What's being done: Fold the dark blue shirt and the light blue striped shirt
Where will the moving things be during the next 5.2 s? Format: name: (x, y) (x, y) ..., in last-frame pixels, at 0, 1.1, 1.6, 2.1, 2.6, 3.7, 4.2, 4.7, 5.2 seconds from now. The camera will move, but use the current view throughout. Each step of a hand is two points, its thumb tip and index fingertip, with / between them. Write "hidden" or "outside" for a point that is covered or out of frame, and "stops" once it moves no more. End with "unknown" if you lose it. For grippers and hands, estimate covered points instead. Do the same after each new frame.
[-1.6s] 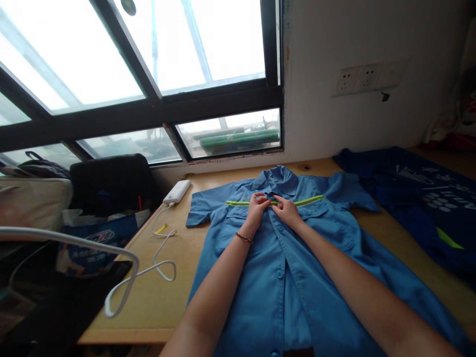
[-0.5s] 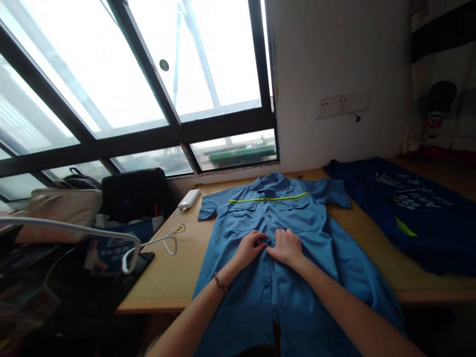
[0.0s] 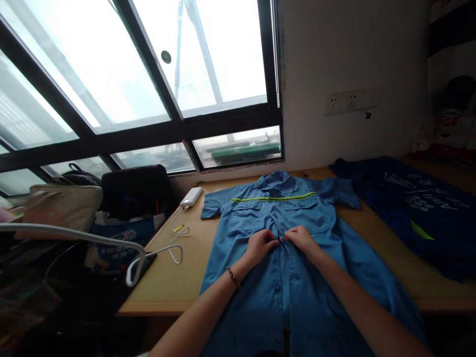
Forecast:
light blue shirt with neon stripe: (283, 246) (282, 232) (279, 230) (279, 227) (280, 227) (280, 230) (280, 220) stops
left hand: (279, 243)/(275, 241) (279, 212)/(277, 213) (278, 212)/(276, 214) (279, 210)/(276, 212) (278, 210)/(274, 209) (281, 212)/(281, 209) (275, 212)/(278, 204) (270, 217)/(276, 207) (278, 218)/(278, 210)
right hand: (286, 236)/(284, 241) (280, 211)/(279, 212) (280, 215)/(279, 215) (281, 210)/(280, 210) (280, 211)/(280, 209) (280, 232)/(283, 225) (291, 220)/(287, 220) (295, 223)/(292, 223) (292, 217)/(286, 215)

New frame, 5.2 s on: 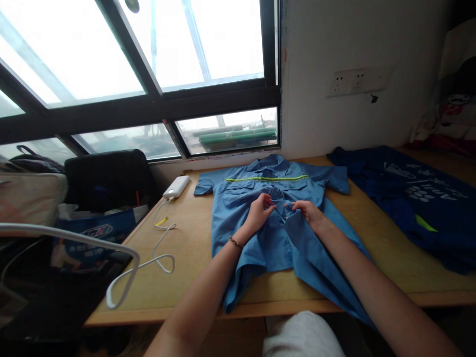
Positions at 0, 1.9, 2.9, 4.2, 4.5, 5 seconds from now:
left hand: (276, 210)/(276, 202) (282, 208)/(279, 209) (284, 209)/(280, 213) (284, 211)/(277, 205) stops
right hand: (292, 209)/(284, 207) (288, 207)/(284, 209) (283, 213)/(284, 215) (286, 208)/(283, 204) stops

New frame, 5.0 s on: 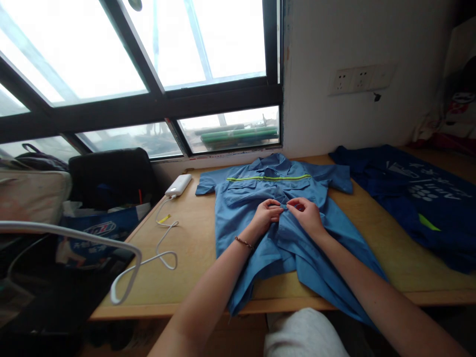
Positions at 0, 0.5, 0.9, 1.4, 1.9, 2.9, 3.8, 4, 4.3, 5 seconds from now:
light blue shirt with neon stripe: (284, 220) (279, 213) (278, 211) (281, 212) (279, 210) (277, 213) stops
left hand: (284, 211)/(279, 205) (276, 201)/(271, 197) (277, 202)/(273, 197) (274, 203)/(272, 201) (289, 232)/(289, 226) (290, 246)/(291, 242) (278, 216)/(276, 216) (279, 216)/(276, 216) (282, 219)/(278, 218) (277, 219)/(272, 215)
right hand: (288, 206)/(288, 205) (276, 238)/(275, 227) (283, 227)/(280, 227) (294, 199)/(290, 199) (298, 195)/(294, 197) (297, 198)/(292, 197) (286, 210)/(285, 217) (287, 210)/(281, 216) (281, 217)/(281, 219) (277, 221)/(282, 218)

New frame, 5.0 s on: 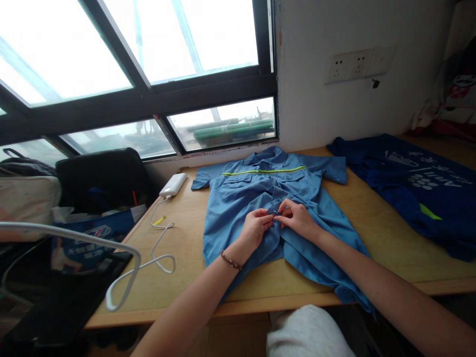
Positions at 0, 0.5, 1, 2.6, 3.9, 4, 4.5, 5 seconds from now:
light blue shirt with neon stripe: (277, 210) (276, 212) (275, 228) (275, 228) (275, 228) (275, 228) (279, 231) (279, 230)
left hand: (275, 216)/(270, 212) (277, 217)/(271, 211) (269, 257)/(268, 228) (220, 340)/(235, 297) (261, 208)/(252, 192) (259, 208)/(251, 192) unknown
right hand: (275, 218)/(280, 214) (279, 209)/(283, 221) (296, 248)/(295, 234) (381, 294)/(358, 265) (254, 181)/(257, 175) (255, 181)/(257, 175) (331, 164)/(334, 163) (346, 167)/(354, 167)

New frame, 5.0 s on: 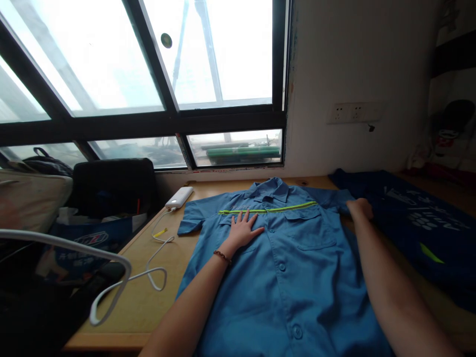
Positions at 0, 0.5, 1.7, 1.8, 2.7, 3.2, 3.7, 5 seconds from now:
light blue shirt with neon stripe: (280, 256) (280, 257) (280, 255) (280, 255) (280, 256) (280, 256) (283, 241) (289, 238)
right hand: (348, 199)/(355, 199) (301, 191)/(299, 190) (296, 204)/(297, 200) (296, 205)/(297, 200) (304, 199)/(307, 195) (308, 193)/(312, 193) (314, 163)/(318, 156) (376, 243)/(371, 244)

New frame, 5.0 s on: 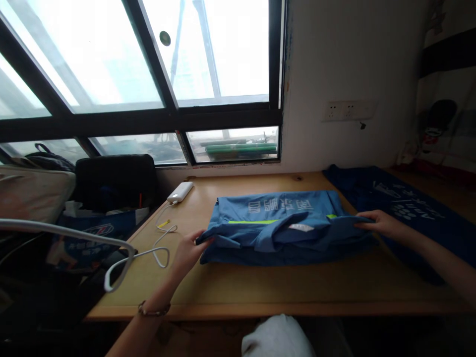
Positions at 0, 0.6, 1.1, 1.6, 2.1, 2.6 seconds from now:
left hand: (213, 240)/(214, 237) (274, 251)/(271, 250) (259, 233)/(262, 227) (260, 231)/(258, 224) (281, 254)/(285, 236) (219, 256)/(217, 240)
right hand: (354, 228)/(352, 230) (320, 253)/(317, 238) (316, 242)/(310, 236) (316, 235)/(309, 222) (296, 251)/(290, 233) (341, 246)/(340, 231)

